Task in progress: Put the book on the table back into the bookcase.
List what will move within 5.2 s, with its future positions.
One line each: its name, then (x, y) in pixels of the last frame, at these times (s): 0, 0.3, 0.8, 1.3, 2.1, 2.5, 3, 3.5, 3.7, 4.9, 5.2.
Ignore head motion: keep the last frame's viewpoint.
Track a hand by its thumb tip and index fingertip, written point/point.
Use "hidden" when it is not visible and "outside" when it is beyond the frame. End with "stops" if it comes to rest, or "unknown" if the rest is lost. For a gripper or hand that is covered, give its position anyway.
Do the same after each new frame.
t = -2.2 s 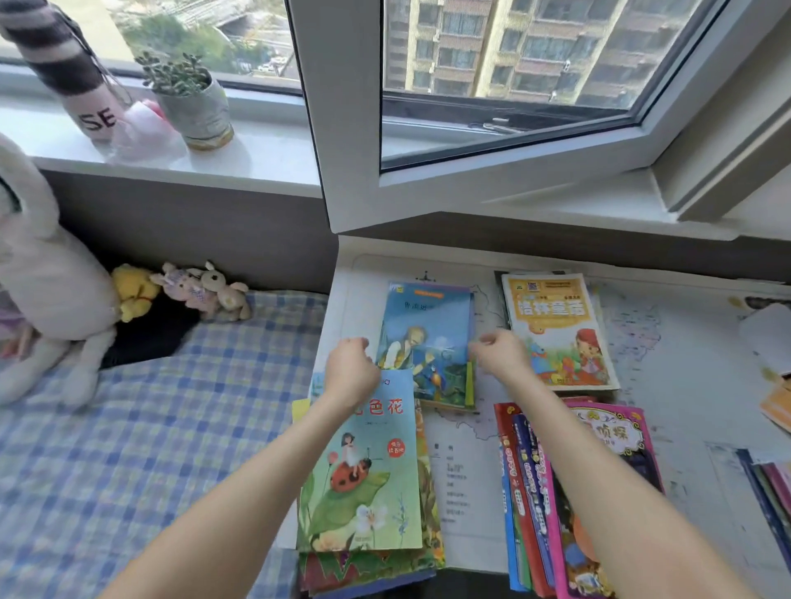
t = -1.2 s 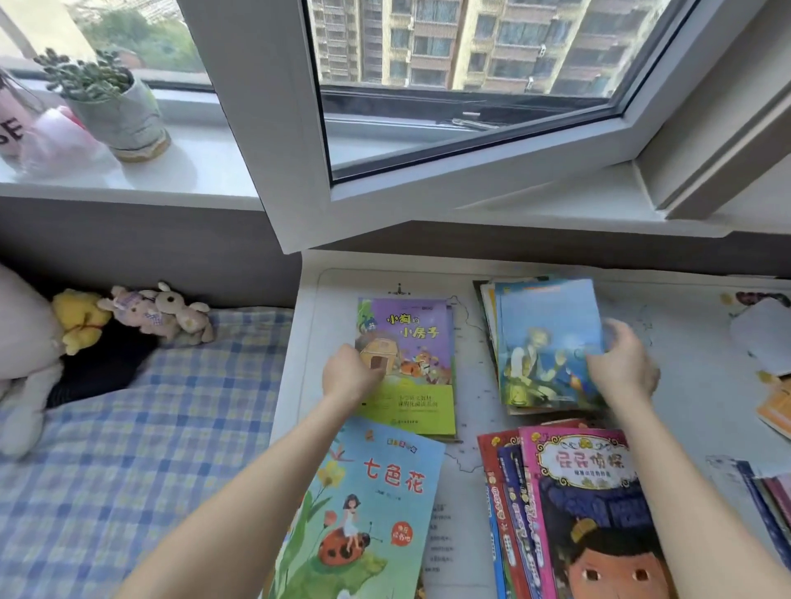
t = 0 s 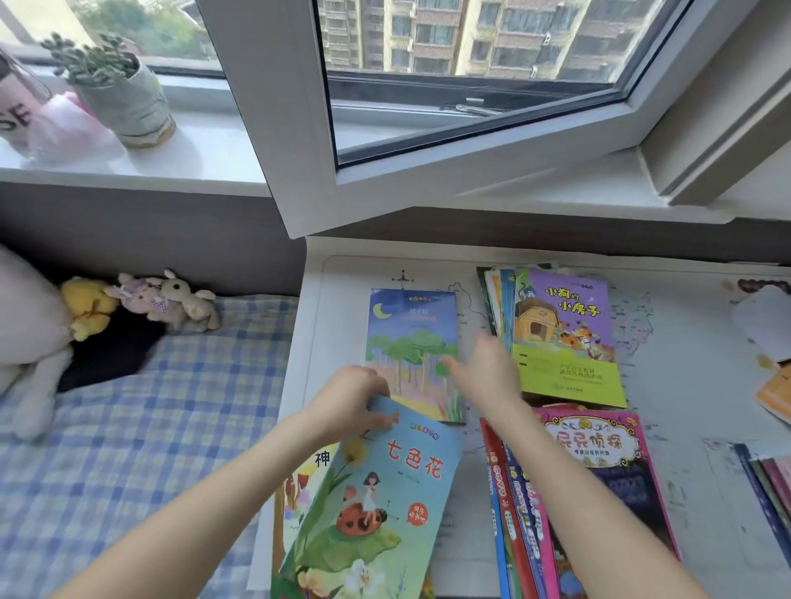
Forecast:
stack of books with ladybug cover on top: (371, 504) (341, 495) (339, 497) (347, 491) (391, 446) (386, 442) hidden hidden hidden hidden hidden
book with moon and trees cover: (413, 352) (413, 354) (467, 337) (621, 278) (536, 360) (536, 360) (536, 360) hidden hidden hidden hidden
left hand: (394, 410)/(385, 393) (325, 402)/(320, 386) (309, 466)/(294, 476) (324, 482)/(318, 488) (345, 490)/(336, 393) (358, 484)/(341, 405) unknown
right hand: (445, 353)/(473, 340) (431, 376)/(453, 375) (514, 341)/(513, 320) (696, 293)/(713, 270) (410, 489)/(421, 423) (392, 488)/(400, 431) unknown

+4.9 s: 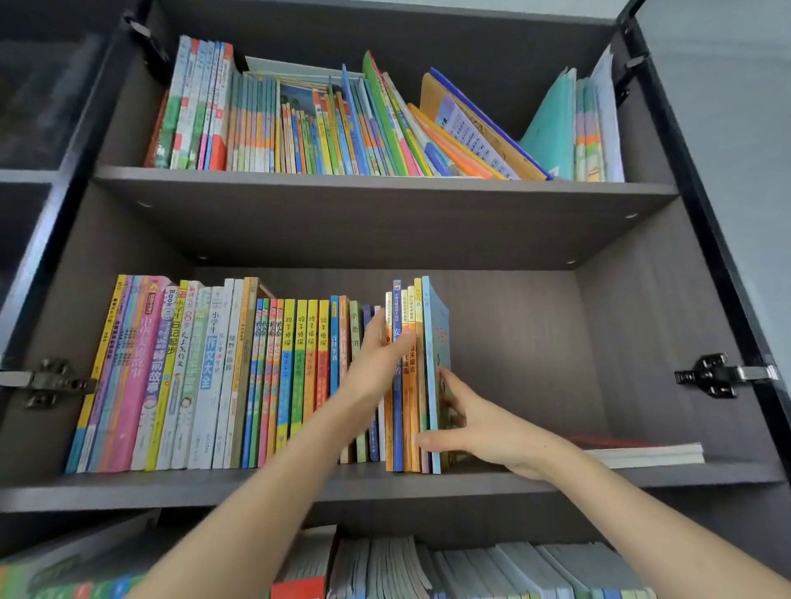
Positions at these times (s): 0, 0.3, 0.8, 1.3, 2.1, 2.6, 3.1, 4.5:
stack of books with ladybug cover on top: (417, 377) (410, 377) (427, 381) (420, 388) (430, 374) hidden hidden (438, 360)
royal blue Andersen fairy tale book: (397, 377) (394, 377) (416, 378) (410, 378) (474, 249) hidden hidden (479, 372)
left hand: (415, 329)/(397, 305) (395, 339)/(387, 279) (418, 314)/(422, 283) (436, 365)/(413, 320) (456, 406)/(409, 344) unknown
right hand: (410, 439)/(422, 362) (401, 434)/(414, 357) (400, 350)/(442, 274) (401, 289)/(418, 286) (555, 124)/(558, 137) unknown

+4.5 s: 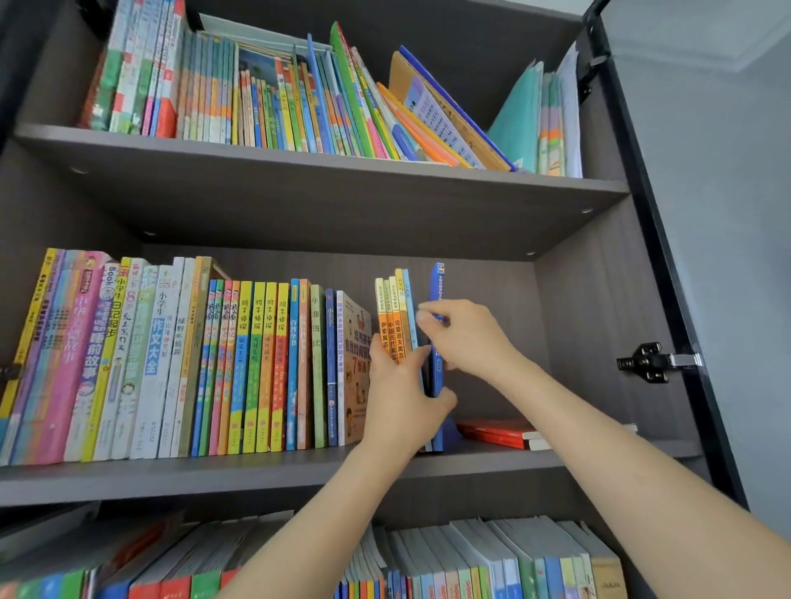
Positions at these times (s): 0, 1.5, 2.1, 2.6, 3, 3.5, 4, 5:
stack of books with ladybug cover on top: (399, 346) (406, 399) (424, 359) (418, 357) (387, 367) (376, 369) (370, 368) (370, 368)
royal blue Andersen fairy tale book: (439, 358) (394, 282) (299, 258) (369, 345) (356, 368) (346, 363) (343, 348) (343, 348)
left hand: (452, 383)/(434, 333) (346, 311)/(360, 309) (272, 273)/(274, 291) (380, 362)/(372, 365) (372, 403)/(363, 403) (347, 384)/(346, 387) (367, 368)/(357, 373) (244, 391)/(238, 410)
right hand: (420, 310)/(415, 319) (417, 390)/(403, 370) (420, 377)/(445, 361) (407, 378)/(435, 362) (377, 423)/(394, 366) (354, 432)/(379, 364) (356, 424)/(368, 360) (343, 427)/(334, 437)

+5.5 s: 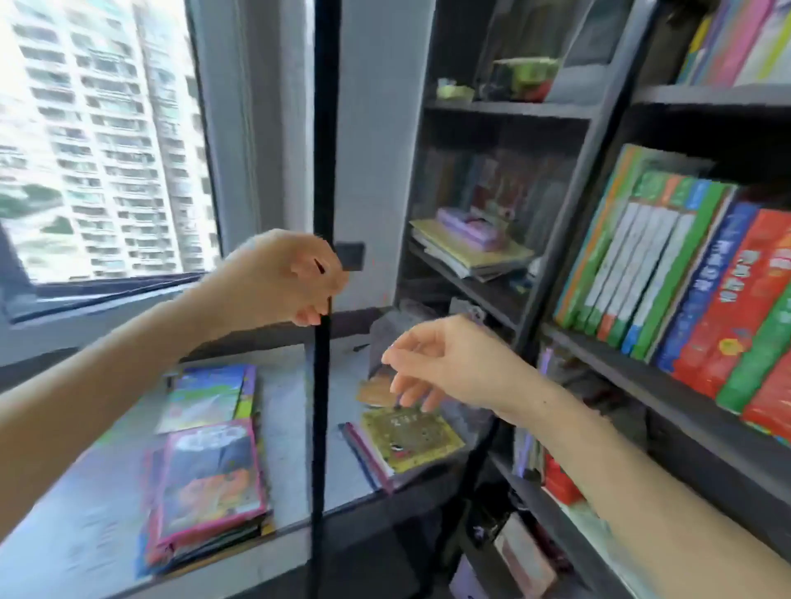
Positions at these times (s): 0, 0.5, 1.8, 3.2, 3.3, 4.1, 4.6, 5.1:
book with moon and trees cover: (201, 398) (201, 398) (209, 399) (203, 377) (202, 376) (154, 281) outside hidden
stack of assorted thin storybooks: (208, 400) (208, 400) (209, 399) (206, 364) (205, 361) (158, 276) outside hidden
left hand: (336, 282)/(336, 293) (99, 404)/(94, 413) (201, 398)/(200, 405) (191, 386)/(169, 340) (186, 382)/(168, 340) (138, 274)/(152, 256) outside unknown
right hand: (391, 354)/(389, 366) (205, 418)/(205, 434) (215, 398)/(232, 408) (208, 382)/(219, 370) (208, 382)/(222, 369) (155, 278)/(193, 253) outside unknown

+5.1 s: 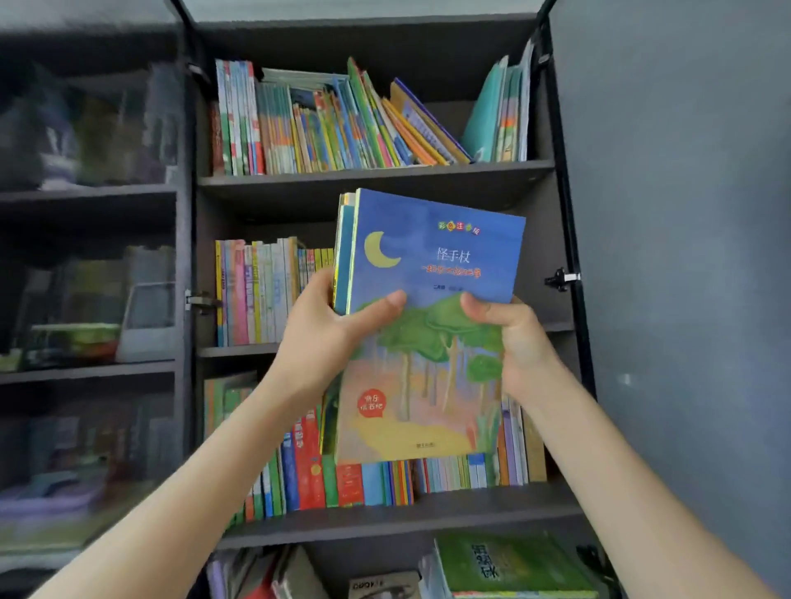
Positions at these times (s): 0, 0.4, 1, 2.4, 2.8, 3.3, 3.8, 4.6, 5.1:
book with moon and trees cover: (426, 327) (469, 260) (459, 259) (420, 284) (419, 287) (425, 293) stops
stack of assorted thin storybooks: (418, 327) (432, 268) (435, 259) (412, 290) stops
pair of red books: (450, 331) (500, 316) (522, 314) (485, 306) stops
left hand: (407, 301)/(375, 277) (424, 243)/(390, 245) (439, 235)/(415, 239) (406, 294)/(404, 294) (414, 290)/(402, 299) (411, 281)/(404, 282) (410, 282)/(402, 283) (412, 282)/(402, 285) (398, 277)/(396, 281)
right hand: (450, 306)/(439, 279) (491, 297)/(505, 292) (481, 319)/(484, 319) (405, 309)/(409, 297) (414, 305)/(418, 295) (412, 279)/(413, 249) (414, 276)/(411, 261) (412, 273)/(417, 266) (406, 274)/(413, 274)

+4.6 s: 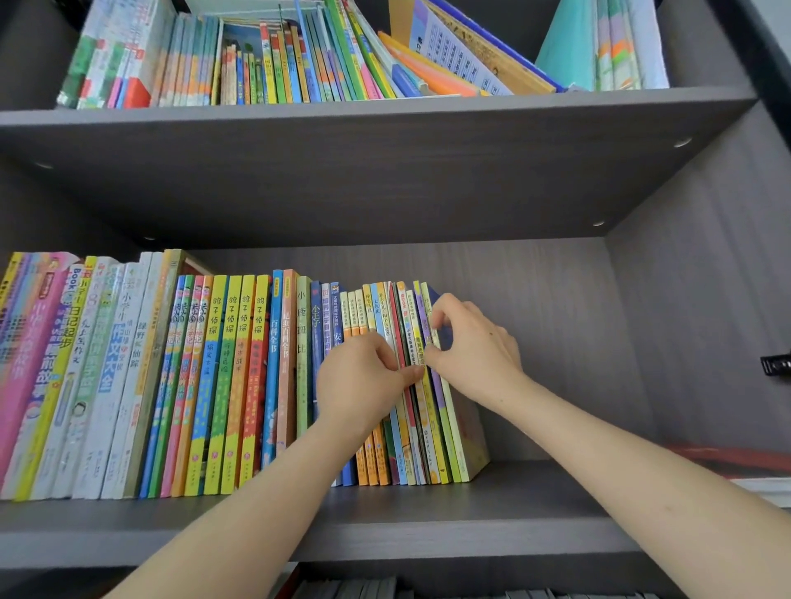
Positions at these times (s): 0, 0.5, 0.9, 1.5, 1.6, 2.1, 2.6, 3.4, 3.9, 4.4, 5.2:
blue storybook with yellow back cover: hidden (433, 402) (441, 389) (447, 356) (452, 341) (624, 214) (481, 390) (472, 376) stops
pair of red books: (742, 474) (742, 474) (742, 474) (742, 474) (742, 474) (742, 474) (742, 474) (742, 474) (742, 474) (726, 489) (686, 445)
left hand: (420, 358)/(395, 365) (387, 346)/(382, 354) (386, 351)/(385, 356) (418, 349)/(401, 360) (423, 354)/(414, 368) (454, 357)/(422, 361) (445, 375)/(420, 371) (461, 402)/(451, 331) (390, 404)/(389, 378) (420, 484)/(431, 453) (571, 407)/(544, 423)
right hand: (419, 338)/(432, 323) (406, 339)/(422, 341) (413, 340)/(429, 318) (453, 261)/(457, 285) (474, 247)/(475, 268) (718, 102)/(731, 122) (444, 354)/(449, 359) (524, 397)/(483, 357) (594, 473)/(548, 478) (692, 510)/(657, 480) (663, 422)/(597, 377)

